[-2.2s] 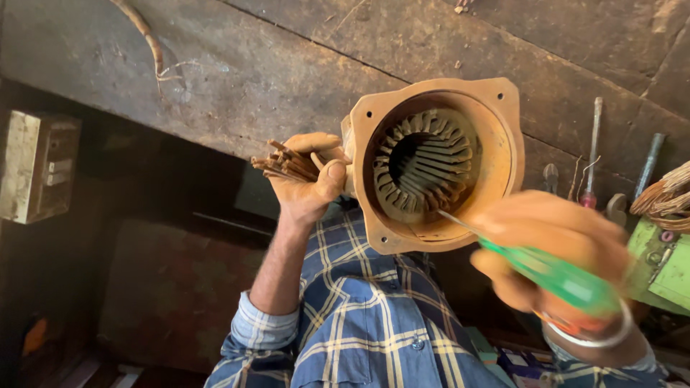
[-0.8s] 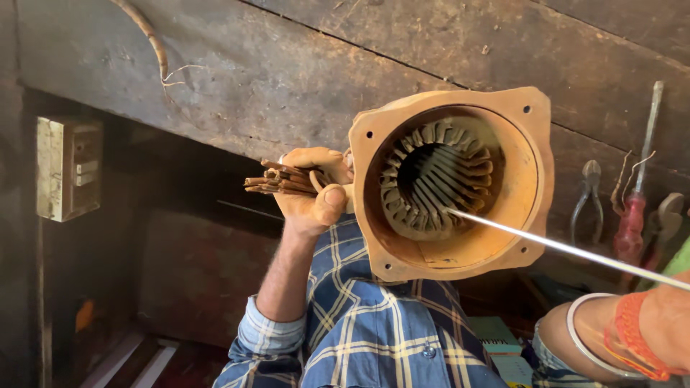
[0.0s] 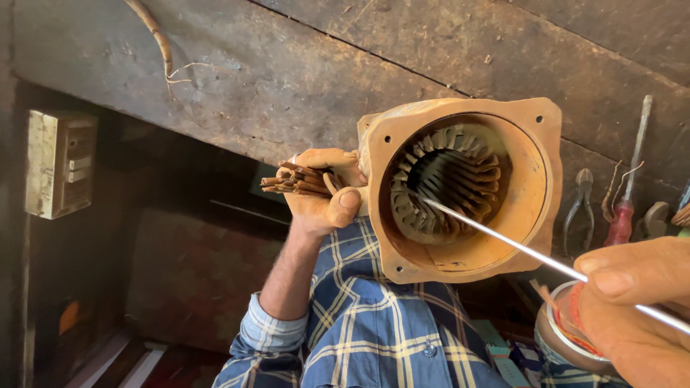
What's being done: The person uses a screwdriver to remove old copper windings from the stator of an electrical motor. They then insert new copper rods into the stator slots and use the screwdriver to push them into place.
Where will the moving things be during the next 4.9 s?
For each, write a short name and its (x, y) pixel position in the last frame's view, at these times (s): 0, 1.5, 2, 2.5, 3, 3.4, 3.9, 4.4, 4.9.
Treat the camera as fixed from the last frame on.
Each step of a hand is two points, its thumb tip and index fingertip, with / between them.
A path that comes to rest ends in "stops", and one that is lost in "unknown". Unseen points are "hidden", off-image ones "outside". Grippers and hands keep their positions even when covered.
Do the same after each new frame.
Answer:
rusty motor stator housing: (458, 189) (456, 181) (447, 178) (432, 176) (422, 184) (435, 184) (436, 194) (445, 193) (438, 185)
green-handled screwdriver: (577, 275) outside (651, 258) (639, 232) (587, 227) (547, 247) (572, 287) (556, 241) (532, 264)
bundle of thin brown rods: (296, 181) (306, 175) (306, 174) (274, 173) (279, 167) (289, 174) (283, 191) (308, 180) (301, 173)
left hand: (353, 196)/(346, 159) (360, 178)/(353, 163) (357, 171)/(351, 168) (330, 194)/(323, 163) (328, 197)/(326, 165) (337, 204)/(332, 165) (342, 209)/(333, 174) (360, 184)/(355, 166) (352, 179)/(347, 156)
right hand: (582, 302)/(599, 263) (537, 370)/(549, 314) (567, 309)/(599, 262) outside/(660, 202) (609, 216)/(549, 213) (563, 231)/(520, 228) (573, 231)/(538, 208) (550, 256)/(552, 200) (520, 264)/(556, 218)

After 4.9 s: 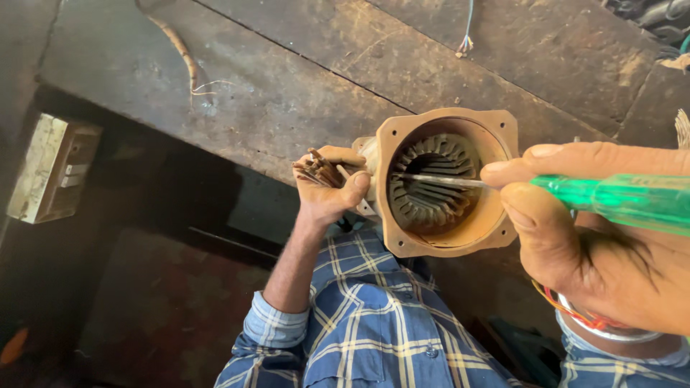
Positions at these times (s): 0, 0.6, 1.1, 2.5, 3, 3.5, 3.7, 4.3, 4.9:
rusty motor stator housing: (440, 181) (439, 159) (434, 176) (431, 152) (434, 133) (433, 135) (432, 145) (437, 178) (462, 173)
green-handled screwdriver: (539, 189) (456, 215) (533, 209) (442, 190) (400, 171) (415, 177) (436, 180) (540, 213) (595, 147)
bundle of thin brown rods: (320, 171) (315, 169) (306, 173) (306, 176) (304, 170) (306, 181) (305, 179) (313, 186) (408, 148)
left hand: (367, 175)/(360, 159) (362, 176)/(354, 160) (358, 170)/(351, 172) (353, 169)/(348, 171) (350, 160)/(348, 163) (351, 160)/(347, 165) (351, 162)/(346, 167) (359, 167)/(348, 172) (435, 170)/(447, 140)
right hand: (530, 192)/(553, 149) (424, 265)/(441, 190) (529, 208)/(530, 178) (405, 200)/(413, 174) (413, 195)/(403, 178) (400, 182)/(413, 167) (404, 188)/(408, 171) (497, 207)/(531, 172) (568, 125)/(611, 108)

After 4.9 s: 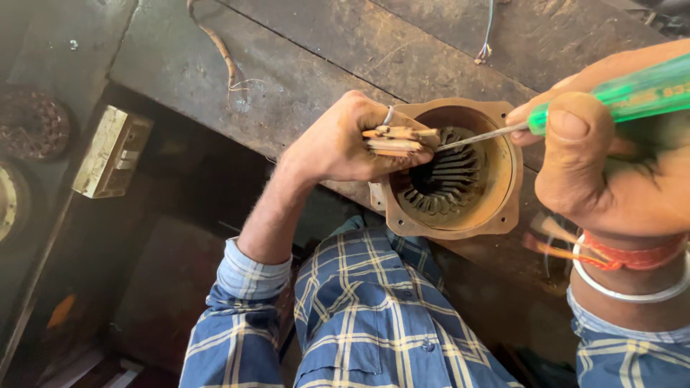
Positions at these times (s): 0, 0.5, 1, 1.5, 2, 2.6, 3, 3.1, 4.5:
rusty motor stator housing: (451, 170) (449, 166) (445, 166) (444, 165) (438, 166) (441, 144) (438, 172) (438, 172) (431, 209)
green-handled screwdriver: (544, 121) (541, 107) (541, 112) (545, 104) (507, 148) (438, 167) (596, 96) (598, 136) (532, 207)
bundle of thin brown rods: (397, 141) (388, 137) (386, 139) (385, 138) (388, 144) (372, 146) (290, 129) (268, 148) (296, 196)
left hand: (421, 161)/(432, 134) (415, 169)/(422, 143) (411, 168)/(417, 146) (410, 168)/(417, 145) (407, 173)/(408, 154) (396, 180)/(401, 148) (342, 127)/(339, 126) (316, 134)/(310, 138) (343, 220)/(335, 185)
right hand: (518, 102)/(555, 87) (508, 96)/(532, 105) (497, 100)/(521, 123) (507, 100)/(517, 117) (460, 141)/(505, 116) (404, 155)/(440, 150) (589, 148)/(615, 154) (610, 166)/(629, 175) (504, 247)/(532, 234)

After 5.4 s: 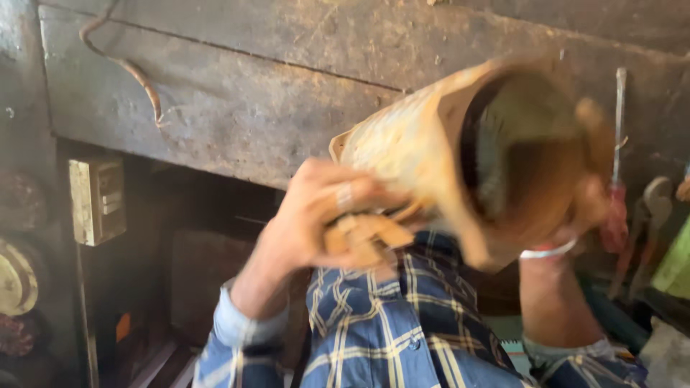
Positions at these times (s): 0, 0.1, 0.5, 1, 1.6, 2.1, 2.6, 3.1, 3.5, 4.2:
rusty motor stator housing: (469, 156) (499, 99) (480, 98) (506, 83) (404, 141) stops
bundle of thin brown rods: (367, 237) (461, 199) (381, 193) (320, 188) (280, 185) (314, 198) (299, 191) (308, 201) (310, 199) (306, 204)
thin brown rod: hidden hidden hidden hidden hidden hidden hidden (417, 141) (319, 217) hidden
thin brown rod: hidden hidden hidden hidden hidden hidden hidden hidden (387, 127) (381, 139)
left hand: (379, 265)/(398, 191) (436, 204)/(465, 142) unknown
right hand: (550, 147)/(633, 91) (588, 111)/(688, 53) (557, 5)/outside outside (397, 145)/(390, 150) (339, 214)/(345, 206) (450, 102)/(434, 103) (417, 158)/(402, 169) (339, 230)/(344, 234) (372, 132)/(376, 165)

